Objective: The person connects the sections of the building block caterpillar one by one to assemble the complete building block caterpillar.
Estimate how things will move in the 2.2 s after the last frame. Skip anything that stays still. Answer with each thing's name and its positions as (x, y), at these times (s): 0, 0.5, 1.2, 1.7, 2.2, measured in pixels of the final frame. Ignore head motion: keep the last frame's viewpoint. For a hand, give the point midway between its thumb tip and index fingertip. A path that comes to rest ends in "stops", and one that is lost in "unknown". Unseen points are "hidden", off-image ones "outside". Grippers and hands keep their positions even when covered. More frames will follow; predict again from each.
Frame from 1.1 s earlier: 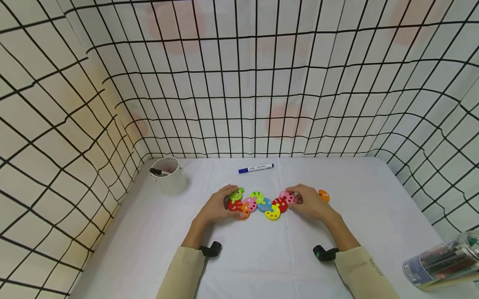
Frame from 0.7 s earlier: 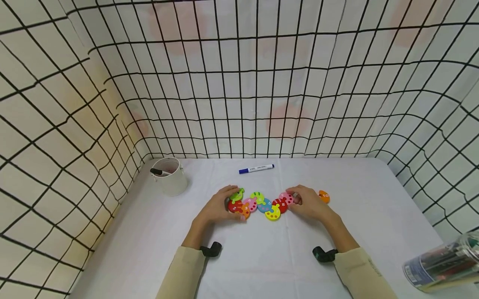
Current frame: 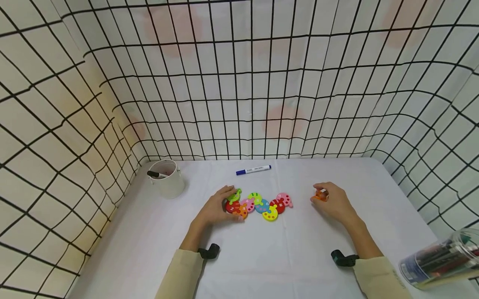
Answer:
orange caterpillar block: (321, 195) (320, 197) (320, 198) (311, 200) (295, 203)
right hand: (316, 193) (320, 196) (320, 198) (312, 200) (297, 202)

